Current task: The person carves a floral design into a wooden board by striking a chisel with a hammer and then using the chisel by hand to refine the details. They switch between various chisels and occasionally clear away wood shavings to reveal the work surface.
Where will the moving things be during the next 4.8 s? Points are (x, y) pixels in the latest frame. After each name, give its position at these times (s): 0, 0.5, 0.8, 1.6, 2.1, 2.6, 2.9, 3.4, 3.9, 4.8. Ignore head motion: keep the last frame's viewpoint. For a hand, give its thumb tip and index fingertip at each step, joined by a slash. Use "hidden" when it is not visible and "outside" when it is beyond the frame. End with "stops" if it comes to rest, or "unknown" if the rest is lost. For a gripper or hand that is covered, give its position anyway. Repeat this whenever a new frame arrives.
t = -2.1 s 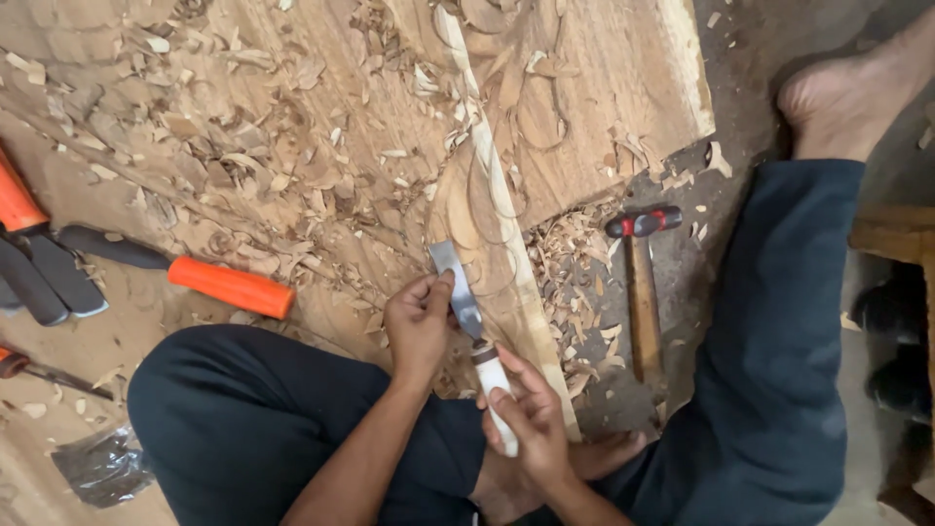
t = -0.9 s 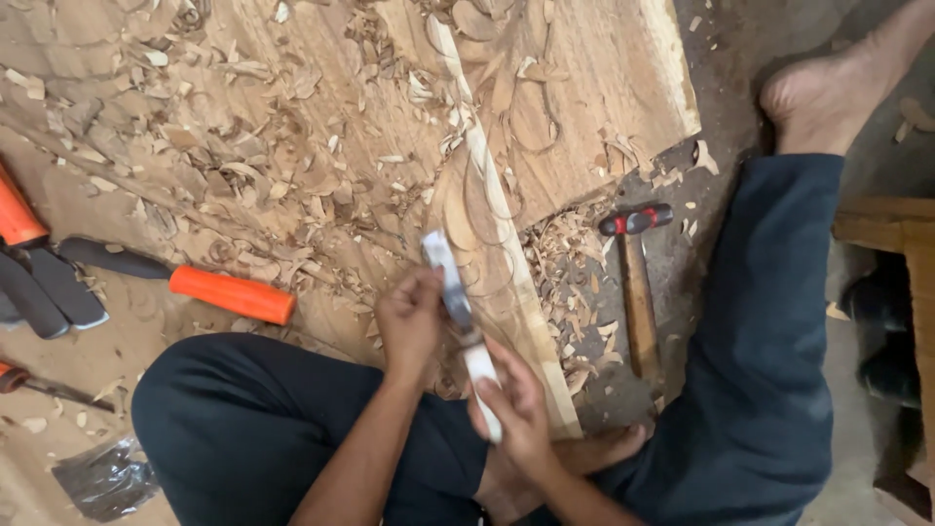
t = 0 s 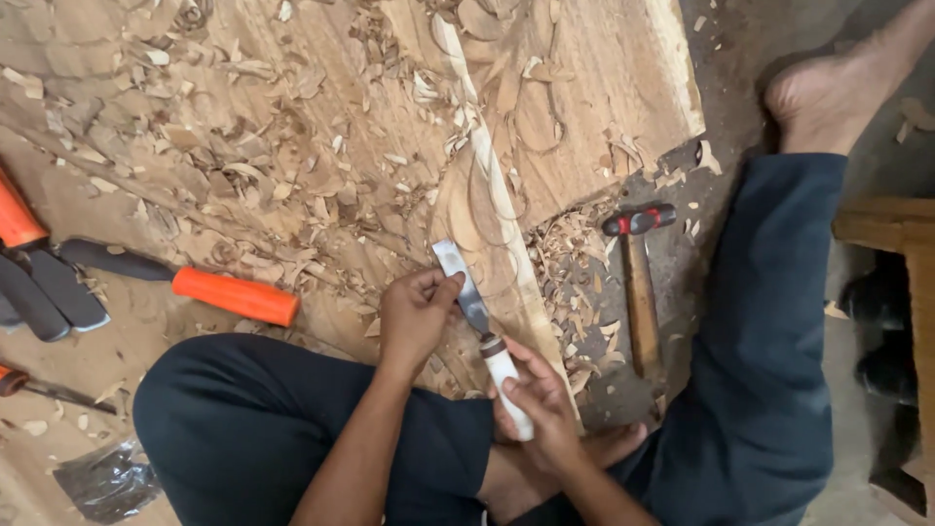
white-handled chisel: (485, 335) (472, 336) (569, 303) (568, 309) (548, 329) (553, 312) (554, 309) (538, 318) (508, 332) (520, 332)
left hand: (460, 277)/(461, 299) (443, 283)/(450, 288) (449, 260)/(437, 228) (466, 304)/(447, 256) (492, 333)/(499, 325) (493, 291)/(501, 300) (494, 289)/(503, 299) (486, 288)/(494, 295) (459, 303)/(469, 297) (477, 288)/(487, 290)
right hand: (505, 387)/(503, 342) (491, 390)/(489, 341) (575, 366)/(584, 316) (579, 368)/(583, 320) (594, 371)/(581, 326) (595, 336)/(571, 301) (595, 336)/(571, 304) (577, 352)/(560, 317) (545, 376)/(531, 338) (548, 378)/(540, 336)

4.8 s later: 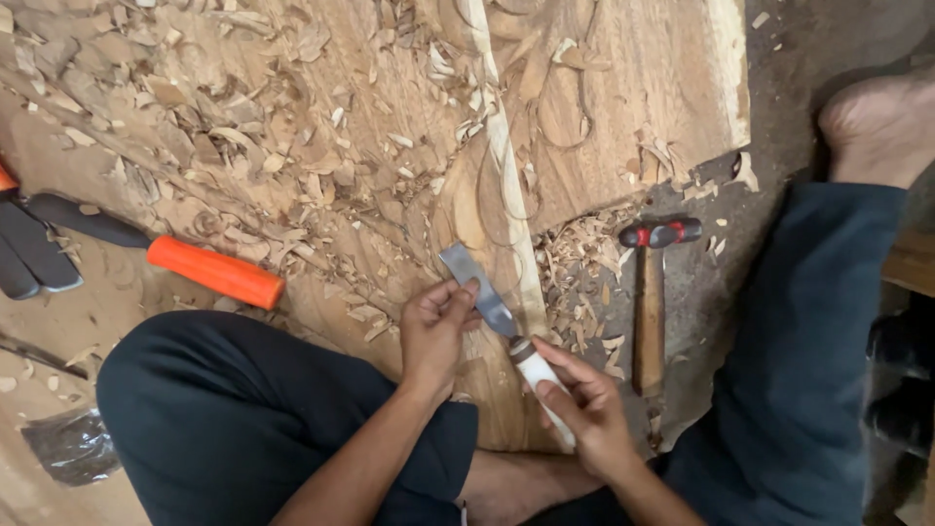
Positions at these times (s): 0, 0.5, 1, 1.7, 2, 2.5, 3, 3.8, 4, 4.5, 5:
white-handled chisel: (513, 339) (463, 346) (387, 298) (561, 316) (562, 316) (507, 342) (502, 332) (467, 315) (492, 311) (603, 299) (623, 314)
left hand: (471, 286)/(482, 289) (441, 283)/(456, 283) (348, 238)/(364, 236) (406, 208)/(405, 204) (437, 236)/(430, 221) (469, 298)/(476, 307) (465, 283)/(471, 304) (437, 256)/(455, 266) (429, 269)/(451, 272) (469, 297)/(458, 245) (448, 322)/(428, 266)
right hand: (537, 391)/(534, 344) (471, 404)/(482, 358) (405, 370)/(417, 316) (568, 379)/(583, 330) (571, 374)/(582, 325) (532, 398)/(529, 349) (527, 385)/(525, 338) (479, 373)/(489, 327) (491, 375)/(505, 328) (583, 368)/(615, 314) (580, 380)/(598, 342)

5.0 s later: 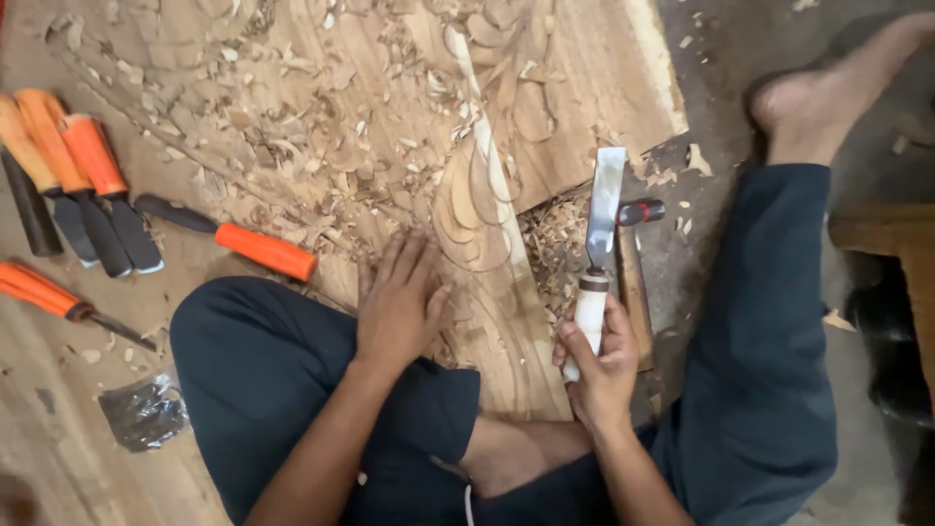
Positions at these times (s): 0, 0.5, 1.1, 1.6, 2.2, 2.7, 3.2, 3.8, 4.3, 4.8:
white-handled chisel: (598, 266) (595, 276) (556, 271) (519, 302) (499, 278) (490, 286) (479, 284) (474, 250) (469, 289) (471, 257)
left hand: (451, 286)/(433, 237) (455, 267)/(445, 228) (457, 265)/(453, 230) (478, 263)/(483, 283) (455, 244)/(467, 241) (458, 267)/(476, 260) (468, 263)/(492, 280) (459, 237)/(482, 251) (459, 265)/(481, 280) (456, 240)/(479, 252)
right hand: (565, 325)/(580, 295) (565, 333)/(582, 295) (551, 329)/(570, 282) (548, 339)/(541, 302) (507, 337)/(529, 282) (493, 337)/(513, 293) (475, 332)/(495, 289) (468, 313)/(491, 267) (463, 335)/(484, 293) (450, 309)/(482, 264)

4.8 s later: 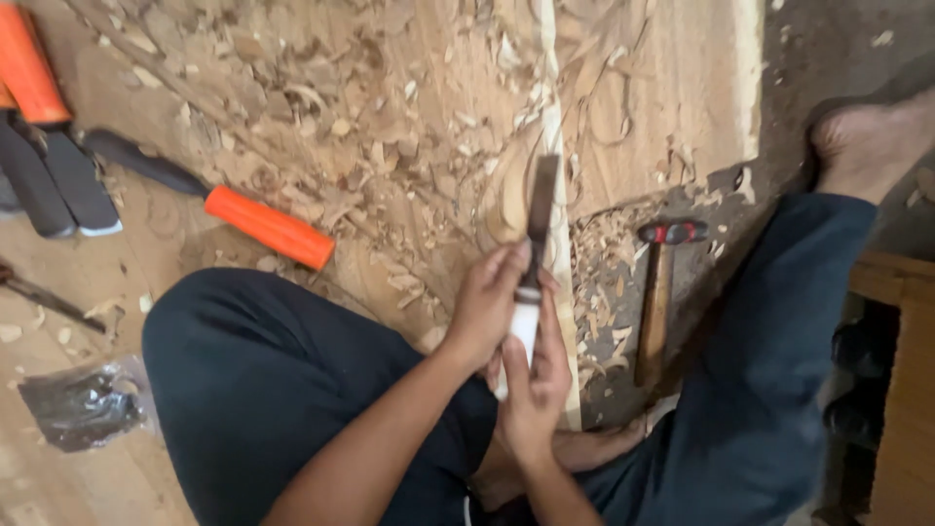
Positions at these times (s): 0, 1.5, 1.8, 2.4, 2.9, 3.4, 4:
white-handled chisel: (532, 275) (559, 242) (613, 289) (502, 289) (503, 289) (503, 281) (531, 281)
left hand: (513, 249)/(535, 266) (539, 208)/(559, 227) (515, 202)/(506, 171) (497, 262)/(516, 280) (499, 259)/(517, 282) (499, 252)/(517, 278) (532, 254)/(542, 269)
right hand: (507, 339)/(545, 286) (518, 309)/(561, 255) (574, 353)/(621, 307) (481, 344)/(514, 302) (480, 344)/(514, 303) (479, 334)/(512, 294) (503, 334)/(547, 293)

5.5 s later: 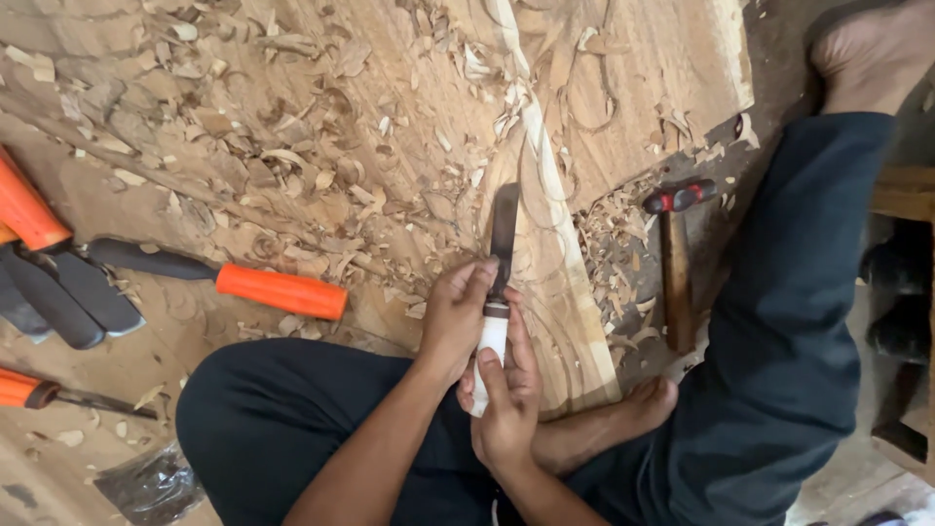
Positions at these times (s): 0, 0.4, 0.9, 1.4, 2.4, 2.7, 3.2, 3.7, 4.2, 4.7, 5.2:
white-handled chisel: (497, 297) (508, 303) (497, 300) (520, 280) (526, 277) (598, 280) (517, 309) (499, 299) (481, 295) (568, 281) (575, 284)
left hand: (488, 267)/(507, 270) (502, 275)/(519, 279) (489, 268)/(509, 276) (508, 247)/(529, 264) (512, 245)/(531, 255) (495, 240)/(493, 227) (504, 264)/(489, 276) (493, 245)/(494, 254) (481, 237)/(480, 248) (492, 242)/(490, 220) (496, 261)/(498, 217)
right hand: (486, 354)/(514, 306) (496, 364)/(524, 309) (483, 357)/(515, 303) (495, 338)/(531, 284) (505, 337)/(533, 283) (572, 342)/(581, 306) (534, 352)/(525, 310) (508, 344)/(504, 302) (485, 341)/(485, 294) (548, 334)/(570, 291) (572, 339)/(586, 291)

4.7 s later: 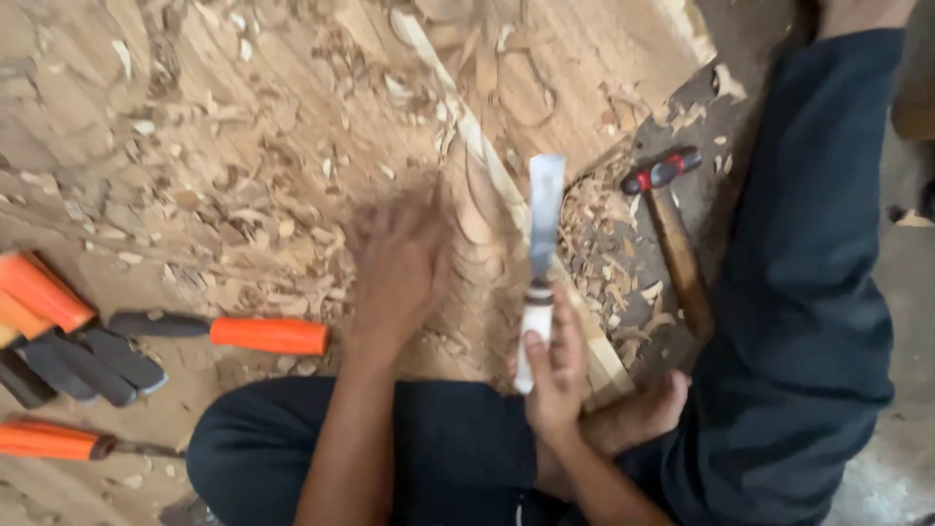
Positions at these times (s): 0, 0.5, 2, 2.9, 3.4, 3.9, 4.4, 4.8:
white-handled chisel: (541, 276) (549, 279) (402, 142) (367, 140) (353, 137) (347, 140) (348, 147) (337, 156)
left hand: (446, 247)/(443, 225) (456, 265)/(452, 220) (413, 103)/(411, 60) (339, 78)/(354, 79) (338, 92)/(335, 82) (321, 102)/(319, 80) (320, 105)/(327, 94) (310, 118)/(313, 106)
right hand: (523, 335)/(546, 287) (547, 337)/(565, 285) (454, 232)/(451, 185) (416, 203)/(436, 203) (415, 207)/(430, 206) (415, 208)/(428, 206) (409, 213)/(421, 206) (401, 219)/(418, 214)

